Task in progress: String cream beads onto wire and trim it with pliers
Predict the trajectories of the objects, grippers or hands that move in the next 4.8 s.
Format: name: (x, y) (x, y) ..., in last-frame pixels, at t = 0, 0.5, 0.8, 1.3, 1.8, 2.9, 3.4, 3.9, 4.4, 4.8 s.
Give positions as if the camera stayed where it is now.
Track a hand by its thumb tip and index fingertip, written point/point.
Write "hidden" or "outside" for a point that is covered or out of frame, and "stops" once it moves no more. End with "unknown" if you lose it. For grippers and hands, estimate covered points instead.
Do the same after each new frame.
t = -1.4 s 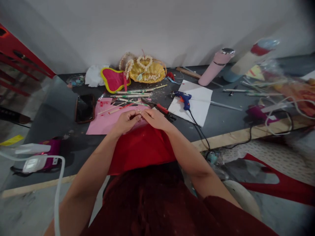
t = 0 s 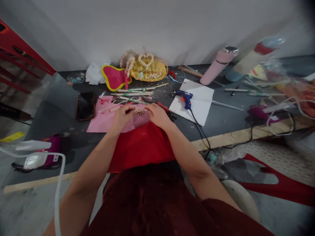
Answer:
thin wire with cream beads: (135, 109) (136, 110) (136, 110) (139, 112) (140, 112) (139, 114) (140, 113) stops
left hand: (136, 111)/(138, 109) (137, 112)/(139, 110) (138, 111)/(140, 111) (140, 114)/(141, 115) (141, 115)/(141, 117) (140, 116)/(141, 118) (141, 117)/(142, 119) (140, 115)/(141, 118) (142, 116)/(141, 120) (142, 114)/(142, 113)
right hand: (150, 111)/(143, 109) (146, 112)/(143, 112) (146, 111)/(142, 111) (145, 112)/(140, 110) (144, 113)/(139, 111) (141, 114)/(139, 113) (142, 114)/(139, 113) (142, 113)/(139, 112) (142, 113)/(141, 114) (143, 107)/(143, 111)

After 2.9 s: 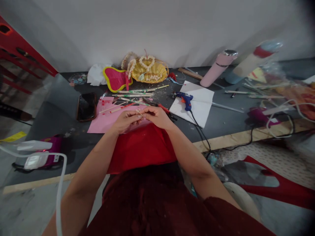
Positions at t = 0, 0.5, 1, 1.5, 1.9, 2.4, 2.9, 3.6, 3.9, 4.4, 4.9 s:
left hand: (141, 117)/(142, 119) (142, 118)/(143, 120) (142, 116)/(142, 119) (143, 118)/(142, 121) (143, 115)/(143, 114) (141, 111)/(142, 111) (141, 111)/(142, 109) (142, 113)/(141, 116) (141, 112)/(141, 113) stops
right hand: (142, 115)/(140, 114) (143, 115)/(140, 114) (143, 114)/(140, 113) (143, 114)/(142, 115) (144, 109)/(144, 112) (143, 110)/(143, 112) (142, 110)/(142, 113) (141, 114)/(140, 111) (140, 116)/(137, 111) stops

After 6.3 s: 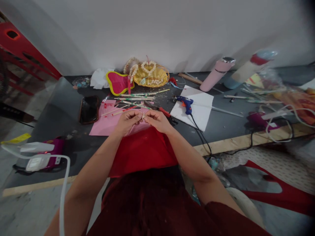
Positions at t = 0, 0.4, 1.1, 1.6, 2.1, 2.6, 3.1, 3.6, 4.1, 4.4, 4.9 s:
red-handled pliers: (162, 111) (162, 111) (162, 111) (157, 110) (156, 99) (145, 107) (143, 109) stops
thin wire with cream beads: (143, 117) (144, 117) (137, 112) (135, 110) (132, 108) (128, 107) (128, 109) stops
left hand: (143, 115)/(143, 118) (144, 116)/(144, 119) (139, 112)/(138, 116) (135, 110)/(135, 113) (132, 109)/(129, 112) (128, 106)/(126, 110) (130, 109)/(128, 112) stops
right hand: (144, 117)/(145, 121) (144, 119)/(145, 121) (153, 110)/(152, 111) (157, 113)/(160, 112) (153, 110)/(155, 107) (153, 117)/(148, 114) (152, 118)/(146, 113) (152, 119)/(146, 114) (150, 119)/(142, 104) stops

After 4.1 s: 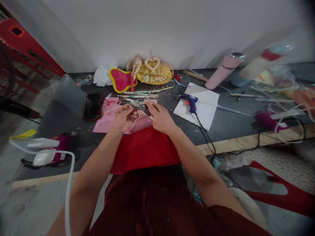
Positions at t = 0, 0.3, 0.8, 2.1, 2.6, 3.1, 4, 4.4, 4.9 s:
red-handled pliers: (145, 107) (145, 106) (145, 106) (148, 105) (156, 101) (153, 103) (147, 108) (148, 109) (155, 104)
right hand: (153, 117)/(146, 102) (153, 117)/(146, 102) (153, 116)/(146, 102) (154, 115)/(150, 102) (156, 110)/(156, 108) (155, 112)/(153, 106) (153, 116)/(149, 112) (148, 118)/(151, 114) (154, 111)/(158, 110)

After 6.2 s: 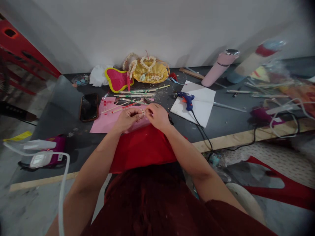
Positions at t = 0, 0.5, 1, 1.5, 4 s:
left hand: (143, 115)/(142, 116) (132, 111)/(136, 108) (125, 108)/(129, 104) (125, 107)/(128, 104) (143, 100)/(149, 88)
right hand: (149, 111)/(146, 111) (154, 106)/(152, 104) (158, 103)/(154, 101) (155, 106)/(151, 104) (208, 72)/(220, 69)

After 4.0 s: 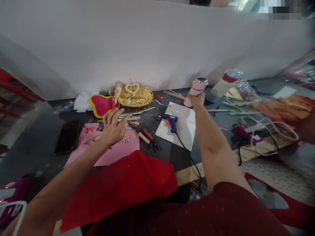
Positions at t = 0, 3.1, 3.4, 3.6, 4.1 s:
pink thermos bottle: (193, 96) hidden outside (131, 167) (140, 153)
pink thermos lid: (200, 83) hidden hidden hidden (109, 162)

